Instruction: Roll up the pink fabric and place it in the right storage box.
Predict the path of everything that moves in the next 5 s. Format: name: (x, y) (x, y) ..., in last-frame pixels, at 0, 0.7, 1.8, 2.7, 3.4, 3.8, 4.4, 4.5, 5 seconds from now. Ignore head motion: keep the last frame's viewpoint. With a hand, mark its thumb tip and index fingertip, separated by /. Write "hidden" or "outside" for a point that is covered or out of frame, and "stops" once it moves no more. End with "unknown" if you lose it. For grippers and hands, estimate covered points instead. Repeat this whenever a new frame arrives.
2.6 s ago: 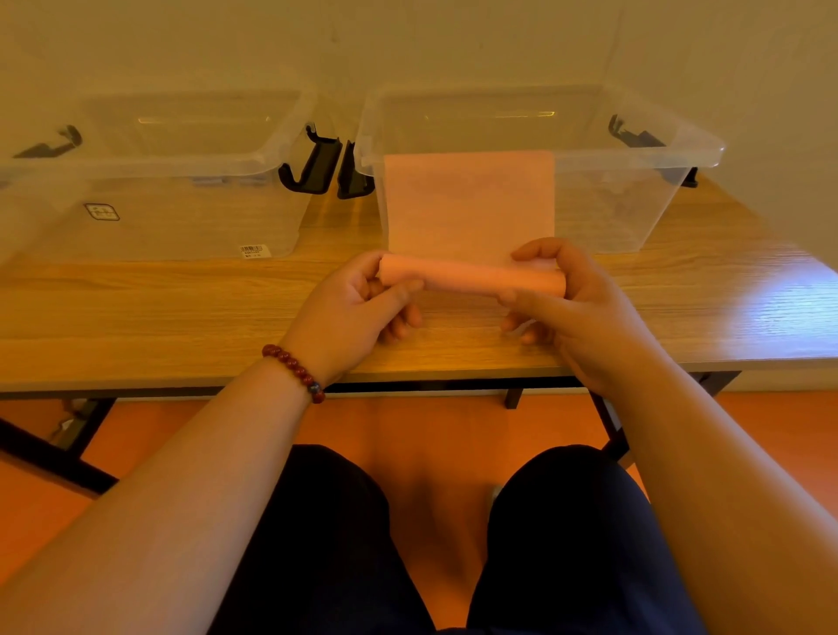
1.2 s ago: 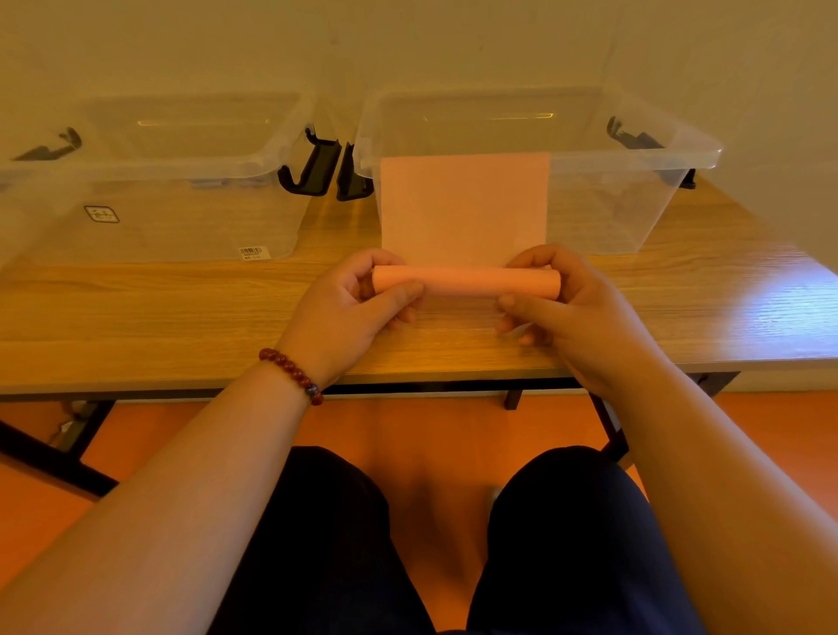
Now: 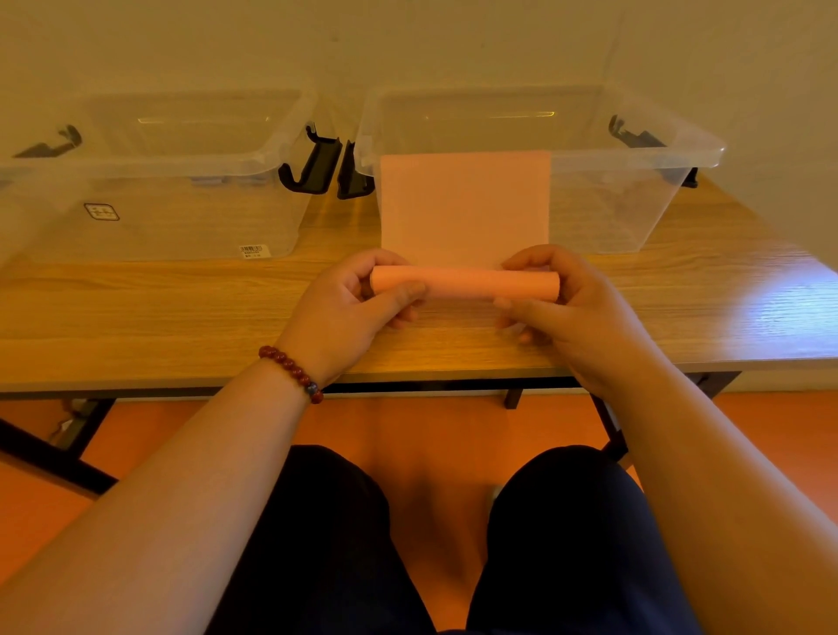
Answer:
pink fabric: (465, 274) (467, 272) (461, 277) (451, 238) (447, 236) (447, 236) (449, 238) (447, 243) (442, 250)
left hand: (421, 280)/(421, 265) (420, 270)/(425, 272) (424, 285)/(413, 257) (394, 219)/(381, 185) (383, 202)/(375, 177) (383, 209)/(365, 175) (397, 227)/(387, 194) (394, 224)/(387, 196) (395, 218)/(382, 193)
right hand: (496, 295)/(501, 269) (497, 289)/(508, 265) (505, 266)/(506, 268) (504, 200)/(514, 182) (503, 193)/(507, 184) (495, 200)/(499, 184) (492, 205)/(498, 201) (491, 206)/(496, 200) (479, 222)/(489, 202)

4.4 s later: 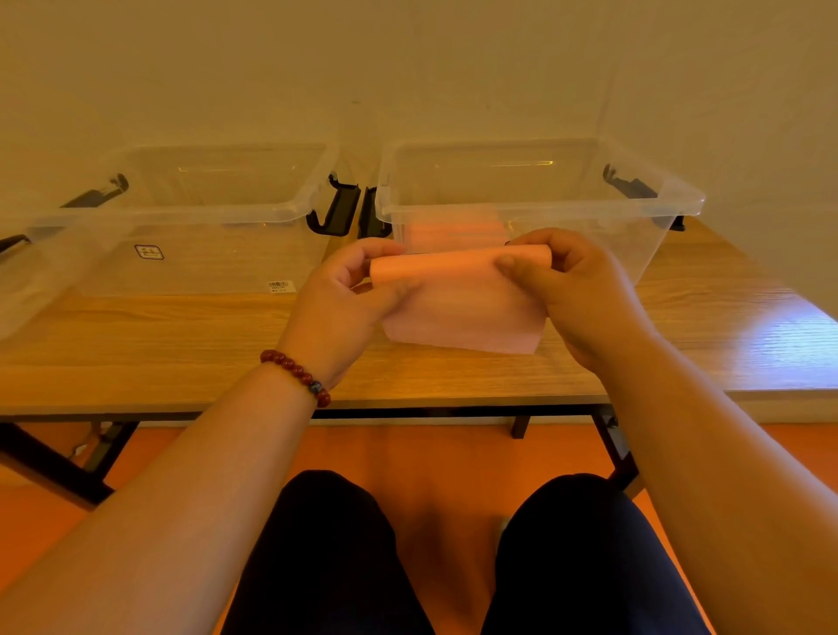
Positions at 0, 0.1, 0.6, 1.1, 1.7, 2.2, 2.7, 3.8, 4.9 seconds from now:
pink fabric: (460, 280) (458, 284) (454, 291) (461, 288) (460, 285) (457, 285) (452, 296) (445, 286) (436, 135)
left hand: (414, 271)/(406, 243) (411, 268)/(406, 245) (412, 263)/(402, 242) (417, 268)/(405, 247) (417, 268)/(412, 254) (419, 275)/(417, 257) (425, 298)/(425, 277) (402, 289)/(399, 250) (389, 133)/(389, 113)
right hand: (497, 252)/(502, 248) (496, 253)/(500, 247) (485, 267)/(494, 250) (491, 259)/(499, 251) (485, 272)/(494, 249) (479, 279)/(489, 254) (473, 295)/(468, 278) (476, 275)/(481, 259) (461, 134)/(457, 105)

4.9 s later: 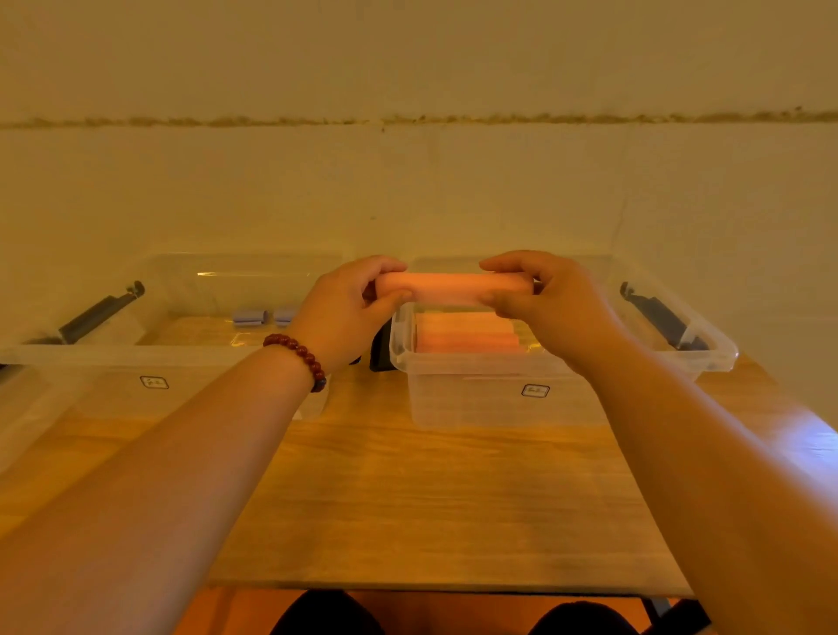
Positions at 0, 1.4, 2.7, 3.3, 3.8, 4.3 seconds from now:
pink fabric: (454, 287) (469, 330) (473, 364) stops
left hand: (406, 284)/(407, 259) (421, 286)/(412, 264) (424, 291)/(412, 263) stops
right hand: (481, 291)/(477, 262) (500, 335)/(492, 322) (506, 365)/(502, 353) stops

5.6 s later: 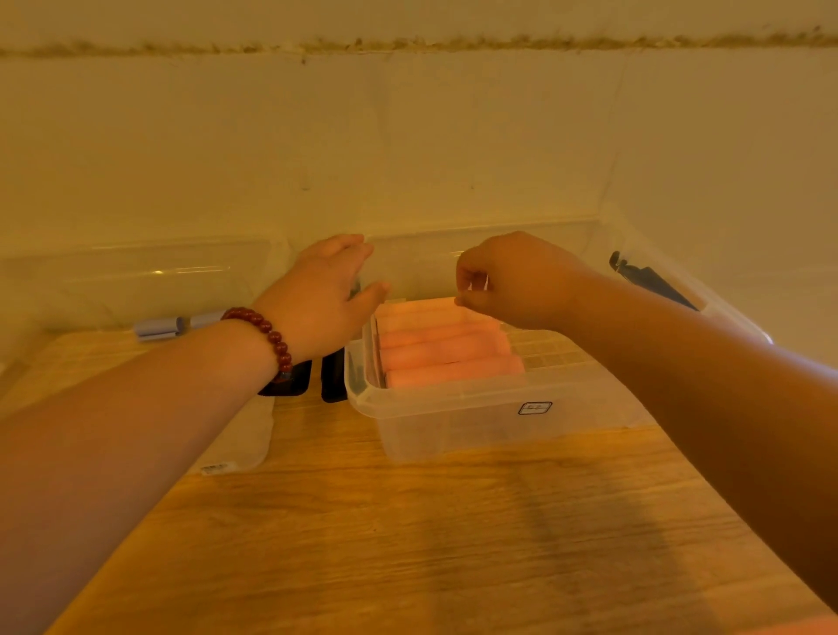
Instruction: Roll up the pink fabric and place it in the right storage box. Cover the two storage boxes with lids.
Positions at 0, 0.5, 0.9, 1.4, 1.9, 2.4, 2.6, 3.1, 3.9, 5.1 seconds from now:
left hand: (388, 278)/(374, 236) (376, 336)/(378, 298) (374, 369)/(377, 330) (375, 359)/(366, 343) (385, 334)/(365, 303) (251, 340)/(247, 300) (129, 358)/(137, 314) outside outside outside
right hand: (451, 294)/(462, 293) (431, 323)/(430, 325) (410, 360)/(424, 359) (415, 359)/(430, 369) (412, 358)/(434, 344) (292, 319)/(319, 290) (193, 341)/(231, 304) outside/(25, 331) outside outside

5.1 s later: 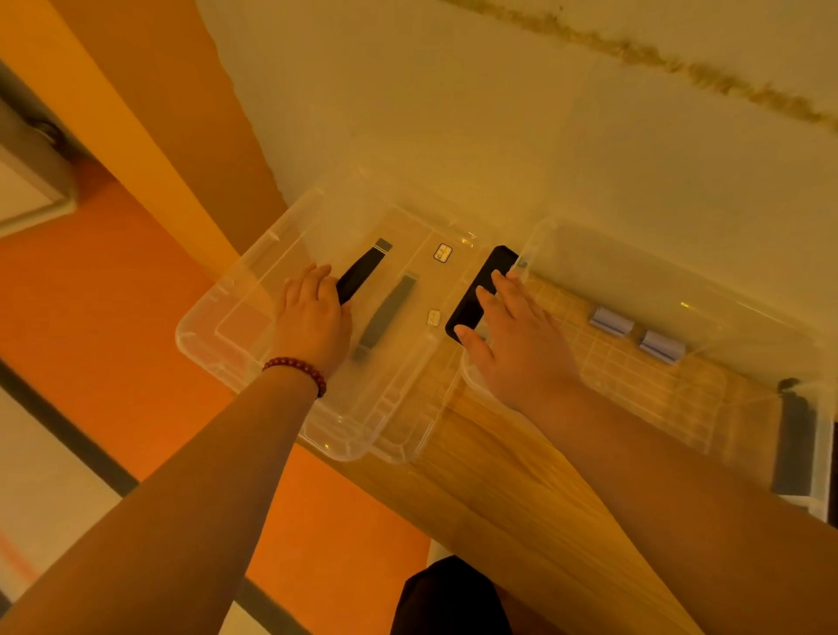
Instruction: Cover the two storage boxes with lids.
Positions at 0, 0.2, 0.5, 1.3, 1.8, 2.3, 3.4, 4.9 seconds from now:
clear lid with black handle: (343, 291) (318, 278) (363, 266) (541, 358) (804, 482) outside outside outside
left hand: (344, 298)/(330, 279) (319, 287)/(302, 264) (355, 280)/(346, 247) (551, 386)/(547, 341) outside outside outside outside
right hand: (462, 322)/(480, 282) (463, 318)/(481, 280) (499, 286)/(531, 241) (768, 402)/(794, 345) outside outside outside outside

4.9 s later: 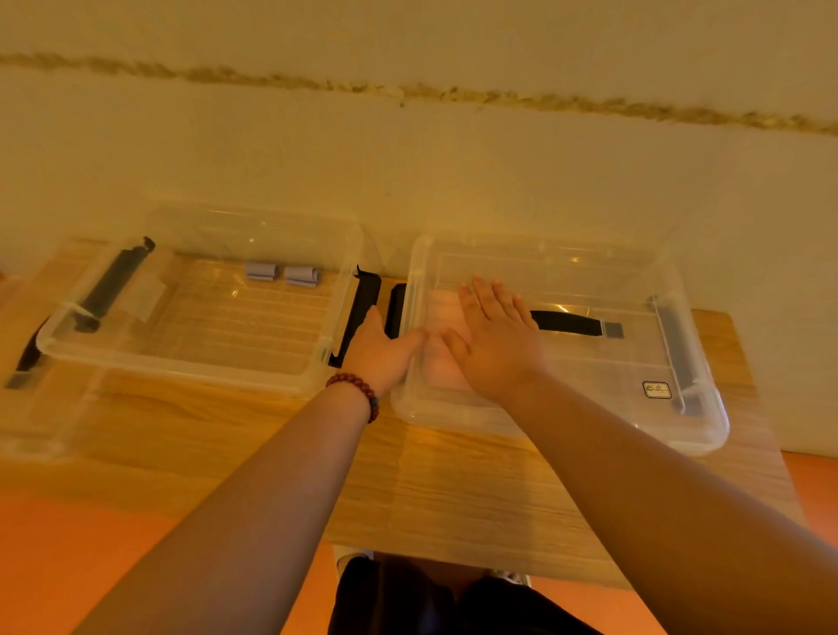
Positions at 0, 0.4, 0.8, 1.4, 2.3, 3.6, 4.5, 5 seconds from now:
left hand: (427, 321)/(378, 301) (432, 317)/(390, 287) (423, 316)/(393, 278) (501, 291)/(486, 245) (648, 320)/(630, 285) (579, 301)/(566, 271) (232, 320)/(232, 296) (184, 320)/(192, 303)
right hand: (444, 321)/(464, 277) (445, 321)/(465, 277) (444, 320)/(464, 277) (542, 315)/(567, 273) (678, 330)/(737, 311) (635, 325)/(657, 281) (283, 319)/(295, 289) (234, 328)/(245, 299)

